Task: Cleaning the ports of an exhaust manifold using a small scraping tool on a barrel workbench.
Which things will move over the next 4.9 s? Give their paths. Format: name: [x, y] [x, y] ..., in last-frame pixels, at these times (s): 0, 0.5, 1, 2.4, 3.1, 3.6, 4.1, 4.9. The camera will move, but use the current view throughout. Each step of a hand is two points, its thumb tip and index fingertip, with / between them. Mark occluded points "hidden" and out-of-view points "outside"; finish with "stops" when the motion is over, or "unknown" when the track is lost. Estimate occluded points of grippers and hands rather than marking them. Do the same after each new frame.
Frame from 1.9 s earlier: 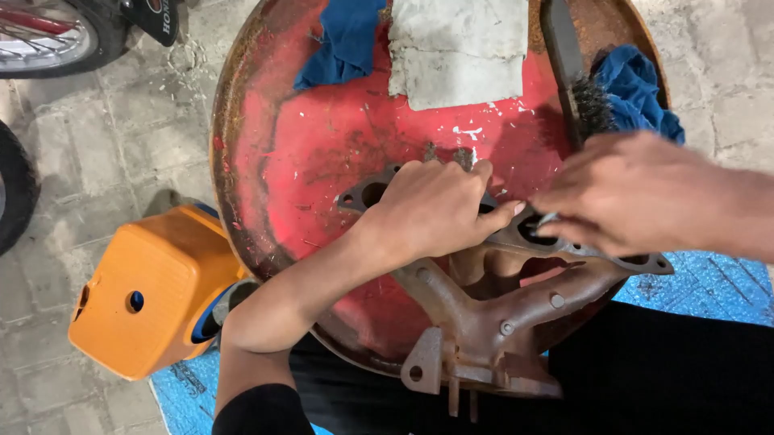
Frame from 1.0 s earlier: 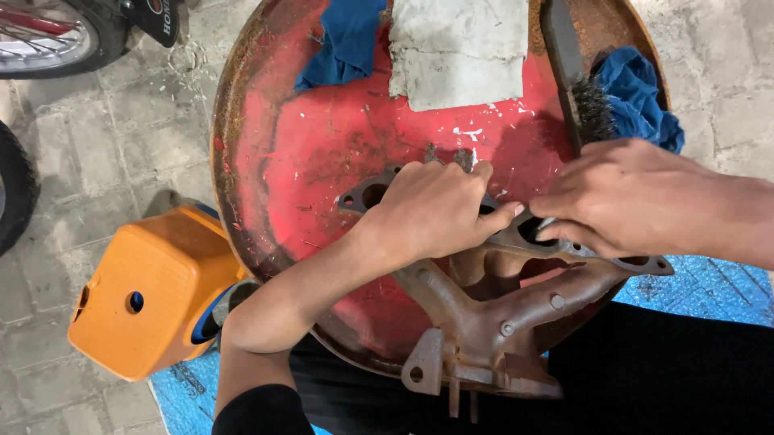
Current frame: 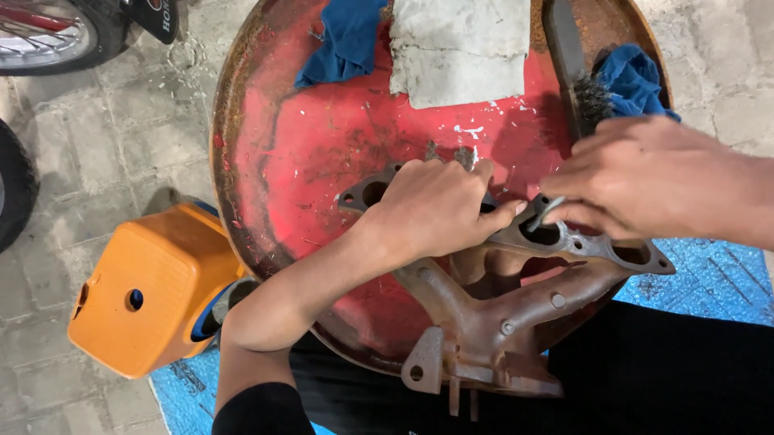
left hand: [521, 207]/[489, 183] [521, 209]/[475, 181] [522, 207]/[487, 182] [515, 210]/[474, 182] stops
right hand: [555, 216]/[553, 202] [545, 235]/[561, 219] [554, 230]/[547, 205] [545, 240]/[542, 226] [544, 234]/[550, 224] [540, 241]/[536, 211] [550, 244]/[538, 220] [545, 246]/[528, 214]

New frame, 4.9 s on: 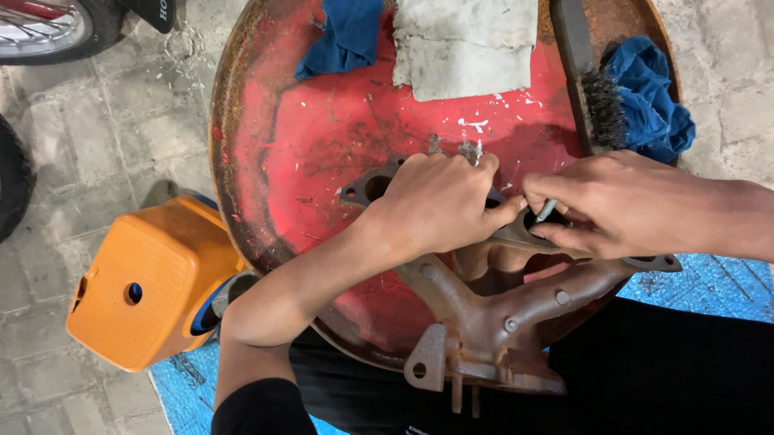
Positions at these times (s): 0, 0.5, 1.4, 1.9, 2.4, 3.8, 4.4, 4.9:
left hand: [520, 200]/[477, 181] [519, 200]/[477, 181] [519, 201]/[478, 180] [518, 200]/[478, 180] [518, 200]/[478, 181] [526, 202]/[485, 167] [523, 199]/[477, 186] [522, 199]/[488, 151]
right hand: [550, 242]/[533, 209] [547, 238]/[536, 210] [546, 241]/[535, 212] [546, 240]/[535, 213] [548, 241]/[535, 213] [553, 215]/[558, 192] [561, 224]/[534, 186] [545, 222]/[550, 180]

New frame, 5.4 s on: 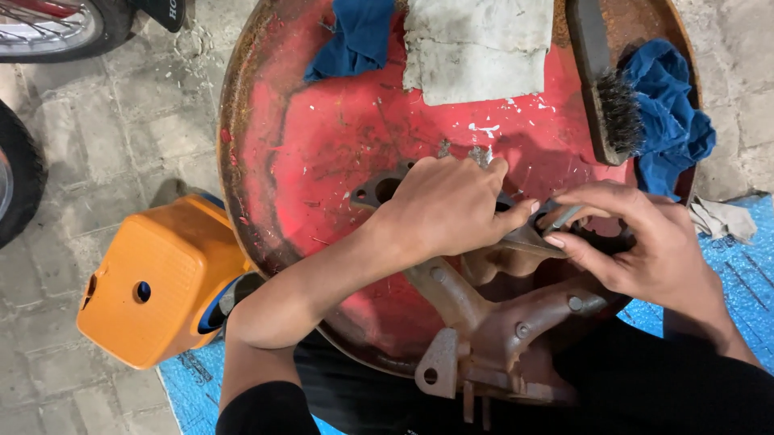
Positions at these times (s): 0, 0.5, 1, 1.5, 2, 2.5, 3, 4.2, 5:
small metal scraping tool: [564, 219] [558, 222] [557, 221] [558, 224] [573, 219] [573, 219] [582, 219] [574, 221] [574, 219]
right hand: [549, 242]/[564, 192] [545, 249]/[552, 199] [547, 251]/[552, 200] [544, 250]/[549, 204] [552, 244]/[561, 188] [549, 243]/[557, 195] [561, 234]/[578, 186] [552, 241]/[558, 200] [550, 241]/[560, 195]

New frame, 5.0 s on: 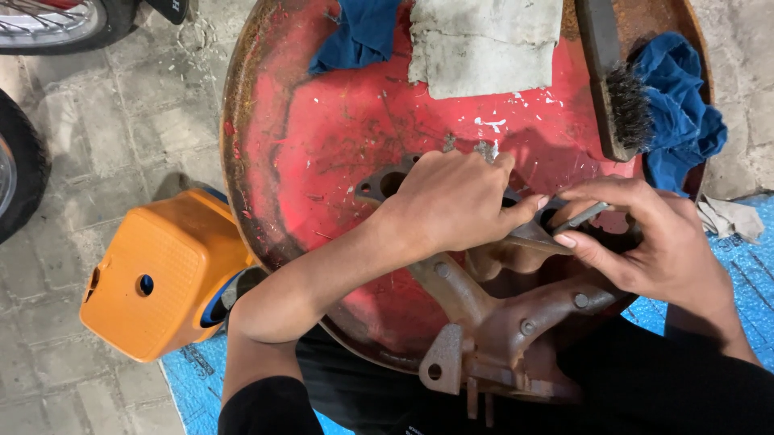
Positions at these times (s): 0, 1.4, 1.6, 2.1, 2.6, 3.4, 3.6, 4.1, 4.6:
small metal scraping tool: [583, 216] [566, 211] [565, 211] [556, 213] [580, 206] [568, 210] [563, 210] [559, 214] [573, 230]
left hand: [544, 200]/[503, 164] [543, 201]/[496, 179] [540, 199]/[497, 176] [545, 200]/[495, 177] [543, 200]/[500, 175] [543, 200]/[500, 171] [543, 200]/[494, 179] [540, 198]/[494, 178] [538, 208]/[511, 177]
right hand: [558, 239]/[569, 191] [549, 221]/[548, 189] [557, 220]/[547, 183] [551, 219]/[555, 188] [578, 186]/[581, 175] [557, 213]/[560, 182] [549, 217]/[555, 191] [553, 210]/[550, 187] [587, 225]/[589, 217]

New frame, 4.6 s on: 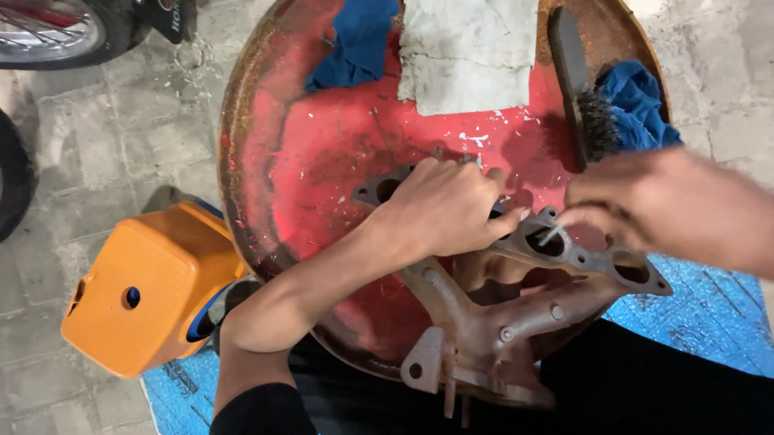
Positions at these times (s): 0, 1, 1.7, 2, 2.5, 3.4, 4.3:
right hand: [565, 228]/[567, 222] [567, 223]/[565, 229] [583, 222]/[608, 207] [576, 227]/[585, 216] [544, 253]/[570, 231] [567, 240]/[550, 212] [561, 237]/[555, 220]

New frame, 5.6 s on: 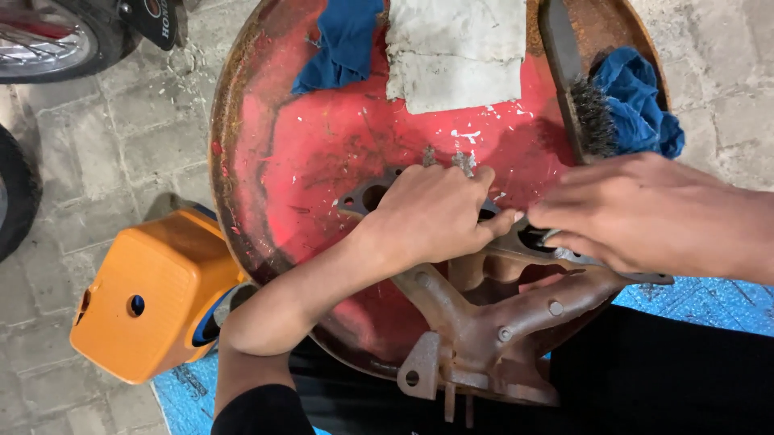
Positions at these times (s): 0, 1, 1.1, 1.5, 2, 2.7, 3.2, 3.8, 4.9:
left hand: [512, 216]/[475, 190] [516, 215]/[476, 187] [519, 215]/[489, 173] [521, 216]/[482, 185] [521, 215]/[481, 187] [518, 213]/[476, 188] [516, 213]/[476, 188] [514, 213]/[476, 189] [520, 215]/[485, 184]
right hand: [566, 243]/[549, 231] [603, 213]/[561, 239] [625, 213]/[549, 234] [634, 214]/[578, 224] [622, 203]/[568, 217] [570, 224]/[569, 236] [585, 222]/[549, 239] [619, 237]/[546, 242] [600, 203]/[582, 209]

